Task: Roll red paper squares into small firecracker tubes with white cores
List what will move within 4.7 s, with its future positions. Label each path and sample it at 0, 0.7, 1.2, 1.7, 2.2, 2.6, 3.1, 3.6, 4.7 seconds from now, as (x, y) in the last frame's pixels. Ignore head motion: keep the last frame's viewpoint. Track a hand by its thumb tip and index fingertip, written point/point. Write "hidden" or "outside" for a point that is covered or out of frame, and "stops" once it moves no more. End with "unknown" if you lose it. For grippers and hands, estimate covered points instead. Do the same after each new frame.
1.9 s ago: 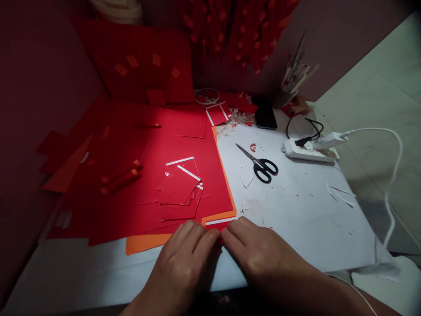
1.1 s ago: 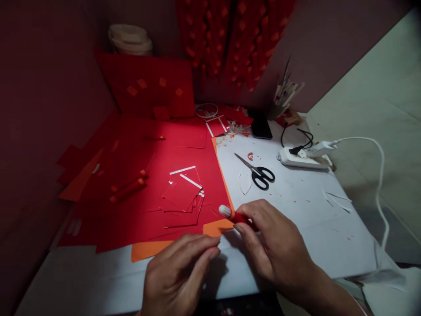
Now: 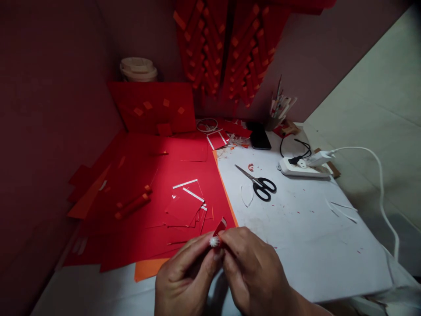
red paper roll with white core: (217, 238) (216, 244) (214, 242) (211, 237) (209, 236) (210, 235) (201, 229) (198, 236) (200, 239)
left hand: (218, 250)/(219, 238) (214, 254)/(220, 235) (214, 255)/(220, 236) (211, 245)/(218, 233) (206, 245)/(212, 234) (208, 245)/(214, 233) (201, 236)/(205, 232) (193, 232)/(196, 227) (201, 234)/(198, 233)
right hand: (232, 253)/(216, 240) (233, 254)/(216, 246) (227, 251)/(212, 247) (224, 260)/(206, 237) (228, 282)/(206, 230) (226, 289)/(205, 230) (223, 292)/(208, 236) (222, 271)/(217, 248) (211, 268)/(209, 251)

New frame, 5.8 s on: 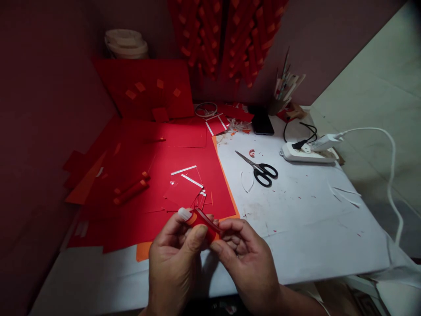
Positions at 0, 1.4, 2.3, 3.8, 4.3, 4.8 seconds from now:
red paper roll with white core: (203, 226) (204, 232) (209, 232) (206, 233) (211, 237) (212, 233)
left hand: (208, 220)/(200, 219) (209, 226)/(202, 226) (201, 213)/(200, 230) (207, 229)/(204, 229) (212, 238)/(207, 222) (215, 235)/(210, 221)
right hand: (212, 242)/(216, 231) (215, 239)/(214, 247) (217, 238)/(219, 248) (221, 245)/(220, 235) (223, 240)/(223, 239) (225, 231)/(224, 232)

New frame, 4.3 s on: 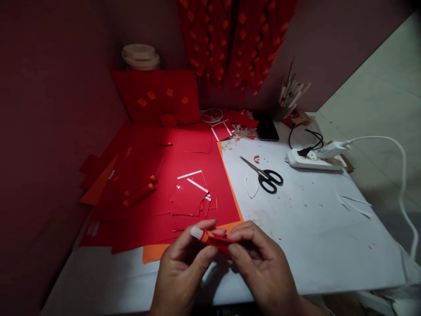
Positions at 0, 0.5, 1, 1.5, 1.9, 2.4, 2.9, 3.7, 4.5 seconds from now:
left hand: (217, 243)/(213, 226) (221, 240)/(216, 226) (214, 233)/(213, 230) (215, 232)/(214, 229) (218, 232)/(215, 230) (226, 241)/(218, 236) (221, 235)/(219, 232) (223, 235)/(220, 234) (219, 245)/(218, 238)
right hand: (228, 245)/(228, 244) (231, 236)/(229, 237) (223, 247)/(224, 237) (224, 245)/(228, 240) (224, 244)/(226, 233) (229, 243)/(229, 237) (233, 243)/(237, 234) (233, 247)/(225, 237) (234, 250)/(224, 243)

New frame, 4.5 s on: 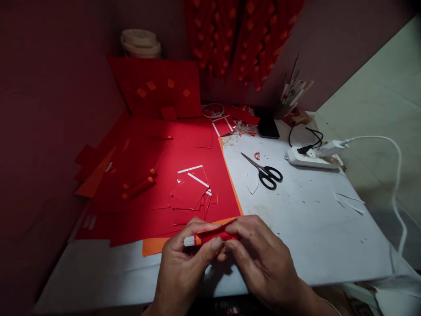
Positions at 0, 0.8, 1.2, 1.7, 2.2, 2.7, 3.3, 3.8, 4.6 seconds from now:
red paper roll with white core: (212, 236) (217, 234) (218, 239) (220, 232) (217, 225) (221, 225) (217, 233) (231, 241) (215, 221)
left hand: (221, 237)/(220, 231) (221, 234)/(219, 231) (224, 235)/(223, 237) (231, 235)/(229, 227) (220, 222)/(219, 221) (223, 221)/(222, 221) (230, 236)/(232, 231) (231, 247)/(249, 234) (217, 215)/(212, 208)
right hand: (236, 242)/(226, 236) (228, 239)/(234, 222) (232, 240)/(227, 238) (238, 230)/(232, 234) (229, 240)/(231, 222) (232, 241)/(233, 230) (242, 237)/(236, 231) (241, 250)/(235, 243) (230, 241)/(236, 227)

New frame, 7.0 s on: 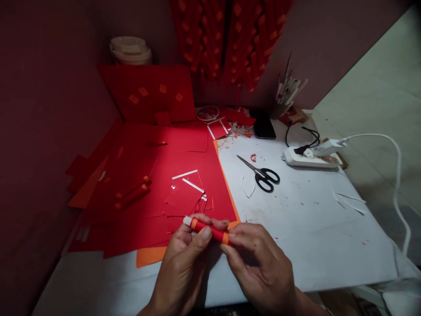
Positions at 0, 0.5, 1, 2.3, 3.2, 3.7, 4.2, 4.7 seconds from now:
red paper roll with white core: (209, 231) (212, 232) (213, 236) (214, 235) (217, 238) (216, 248) (214, 239) (220, 246)
left hand: (212, 225)/(210, 224) (212, 227)/(209, 226) (213, 230)/(213, 229) (219, 235)/(224, 229) (213, 239)/(216, 230) (213, 248)/(215, 237) (218, 239)/(221, 236) (219, 253)/(232, 237)
right hand: (231, 247)/(228, 240) (228, 248)/(229, 236) (233, 253)/(228, 246) (230, 256)/(224, 248) (230, 253)/(230, 247) (228, 260)/(231, 253) (235, 251)/(226, 248) (238, 246)/(224, 246)

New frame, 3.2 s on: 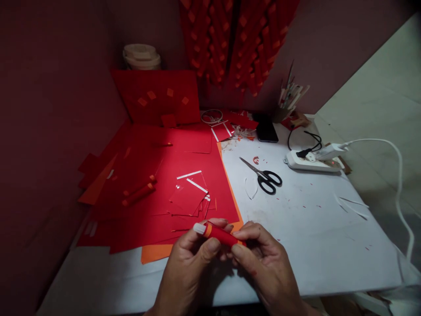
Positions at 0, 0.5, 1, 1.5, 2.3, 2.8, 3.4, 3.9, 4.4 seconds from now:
red paper roll with white core: (221, 236) (220, 244) (218, 237) (224, 243) (231, 249) (233, 246) stops
left hand: (218, 236)/(220, 228) (218, 244)/(219, 234) (222, 236)/(225, 233) (222, 251)/(236, 234) (223, 262)/(232, 240) (215, 260)/(235, 237) (217, 255)/(234, 237) (214, 256)/(233, 232) (216, 253)/(237, 232)
right hand: (234, 251)/(234, 245) (232, 257)/(234, 251) (238, 248)/(230, 245) (241, 243)/(229, 242) (241, 242)/(233, 246) (242, 241)/(233, 248) (241, 238)/(232, 243) stops

